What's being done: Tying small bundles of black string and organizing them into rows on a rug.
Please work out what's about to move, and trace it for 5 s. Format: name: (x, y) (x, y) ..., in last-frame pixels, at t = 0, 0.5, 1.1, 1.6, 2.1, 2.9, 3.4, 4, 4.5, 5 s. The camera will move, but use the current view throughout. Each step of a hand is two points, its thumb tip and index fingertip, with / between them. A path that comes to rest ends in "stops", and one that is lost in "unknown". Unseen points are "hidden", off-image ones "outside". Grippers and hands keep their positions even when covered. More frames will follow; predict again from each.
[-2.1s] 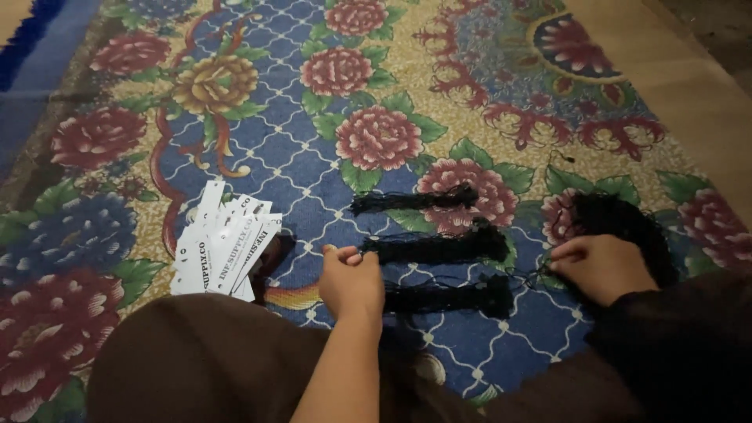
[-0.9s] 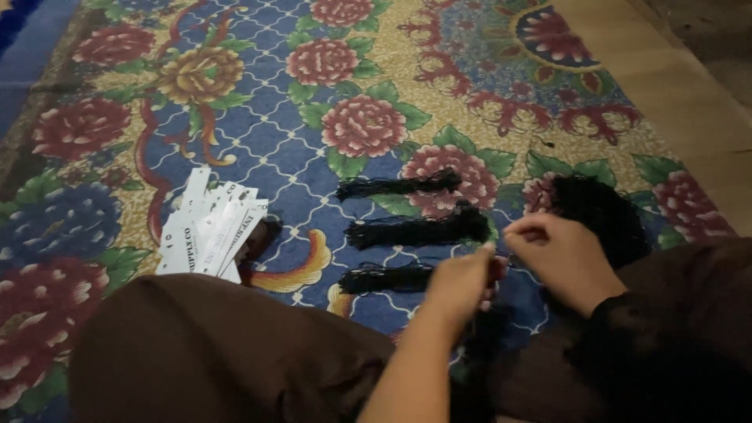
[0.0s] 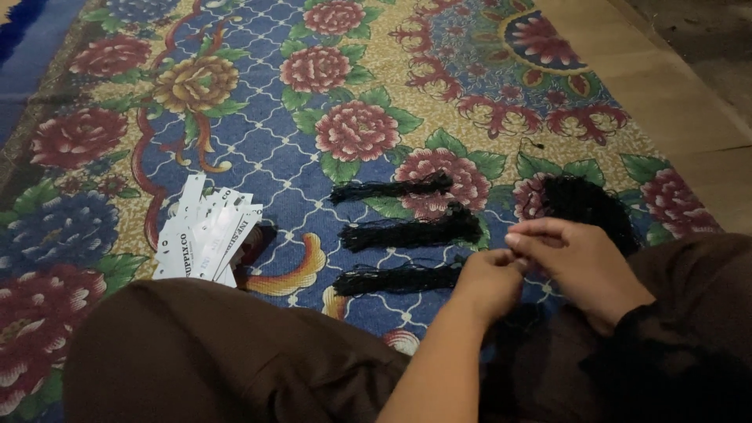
thin black string: (515, 254) (513, 243) (422, 230) (394, 202) (383, 213) (388, 189) (385, 186) hidden hidden hidden
left hand: (522, 265)/(528, 266) (495, 258)/(508, 280) (374, 216)/(381, 236) (386, 193)/(391, 206) (327, 200)/(337, 212) (328, 202)/(327, 203) (327, 198)/(321, 202) (330, 207)/(323, 203) (352, 212)/(350, 205) (352, 210)/(347, 195)
right hand: (519, 243)/(511, 238) (534, 231)/(529, 230) (530, 218)/(527, 220) (405, 232)/(400, 194) (448, 211)/(438, 224) (449, 184)/(453, 181) (448, 186)/(457, 186) (533, 227)/(534, 222) (456, 195)/(447, 201) (465, 195)/(448, 189)

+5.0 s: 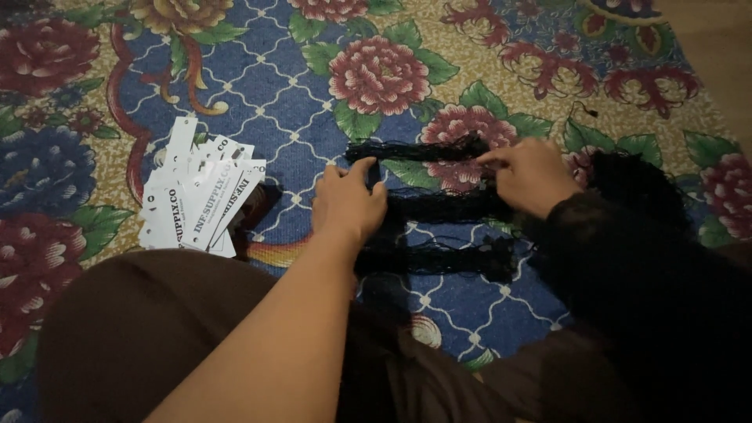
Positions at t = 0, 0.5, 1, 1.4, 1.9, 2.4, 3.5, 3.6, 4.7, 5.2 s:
thin black string: hidden hidden hidden hidden hidden (550, 237) (513, 231) (519, 231) (455, 170) (429, 151)
left hand: (379, 185)/(372, 166) (413, 211)/(397, 191) (419, 216)/(403, 181) (431, 228)/(417, 191) (418, 218)/(394, 191) (406, 213)/(379, 183) (519, 241)/(527, 238) (516, 244)/(524, 241) (375, 173)/(376, 175) (357, 163)/(356, 162)
right hand: (506, 173)/(485, 163) (586, 214)/(560, 202) (586, 231)/(569, 221) (545, 210)/(526, 191) (498, 207)/(487, 185) (577, 237)/(579, 224) (512, 230)/(506, 217) (513, 228)/(511, 215) (535, 177)/(523, 178) (496, 147)/(498, 148)

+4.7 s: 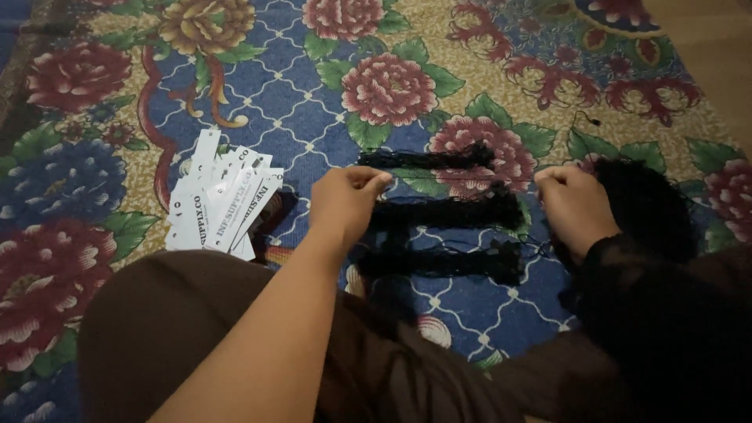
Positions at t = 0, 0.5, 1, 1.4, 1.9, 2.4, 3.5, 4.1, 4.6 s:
thin black string: (462, 177) (435, 159) (424, 156) hidden hidden hidden hidden hidden hidden
thin black string: hidden hidden hidden hidden hidden (565, 239) (566, 238) (532, 257) (562, 236)
left hand: (383, 181)/(384, 184) (365, 172)/(363, 171) (356, 168)/(353, 171) (356, 166)/(345, 170) (376, 174)/(358, 171) (390, 189)/(371, 185) (450, 227)/(437, 224) (540, 295)/(544, 282) (509, 252)/(517, 261)
right hand: (541, 184)/(530, 185) (502, 155)/(504, 156) (489, 155)/(493, 153) (513, 152)/(515, 149) (586, 213)/(581, 209) (595, 239)/(590, 231) (599, 233)/(589, 230) (550, 265)/(537, 252) (608, 215)/(608, 204)

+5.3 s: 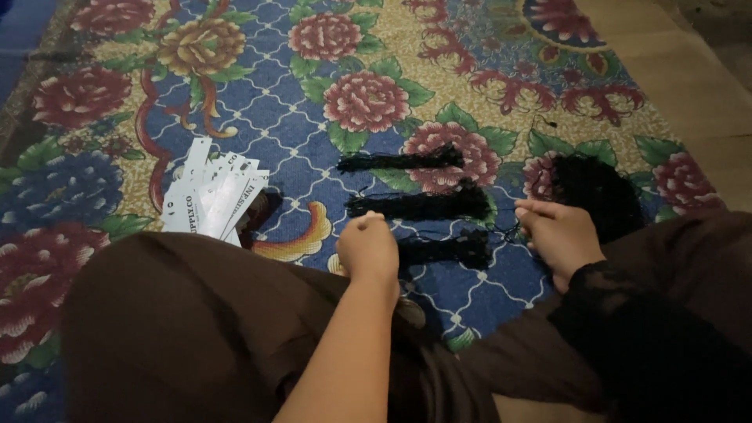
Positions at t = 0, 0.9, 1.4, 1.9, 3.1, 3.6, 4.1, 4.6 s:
thin black string: (447, 209) (406, 161) (399, 156) hidden hidden hidden hidden hidden
thin black string: hidden hidden hidden hidden (514, 232) (508, 229) (512, 216) (514, 215)
left hand: (374, 218)/(388, 225) (348, 172)/(343, 175) (345, 166)/(332, 166) (363, 182)/(354, 177) (373, 206)/(369, 198) (376, 208)/(370, 198) (391, 221)/(388, 210) (389, 216)/(385, 205)
right hand: (519, 219)/(522, 209) (468, 162)/(467, 156) (461, 163)/(464, 153) (481, 175)/(464, 173) (542, 240)/(534, 230) (537, 230)/(530, 229) (534, 209)/(532, 204) (532, 210)/(530, 194)

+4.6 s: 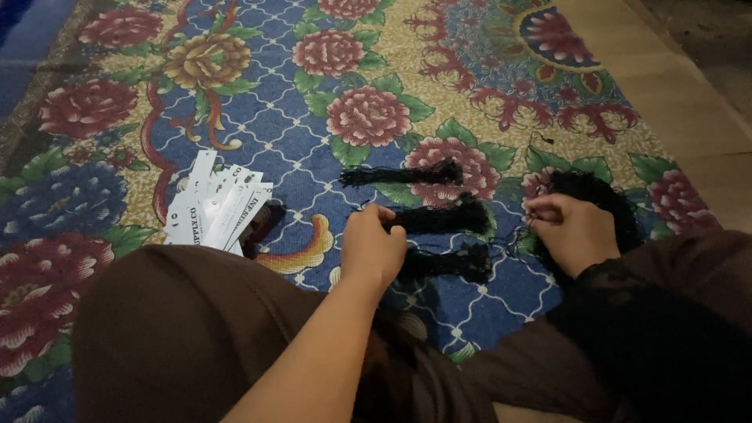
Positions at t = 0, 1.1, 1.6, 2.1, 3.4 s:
thin black string: (518, 231) (509, 245) (518, 235) (528, 226) hidden
right hand: (536, 227)/(534, 211) (508, 260)/(502, 231) (583, 217)/(578, 219) (538, 243)/(541, 237) (537, 241)/(539, 244)

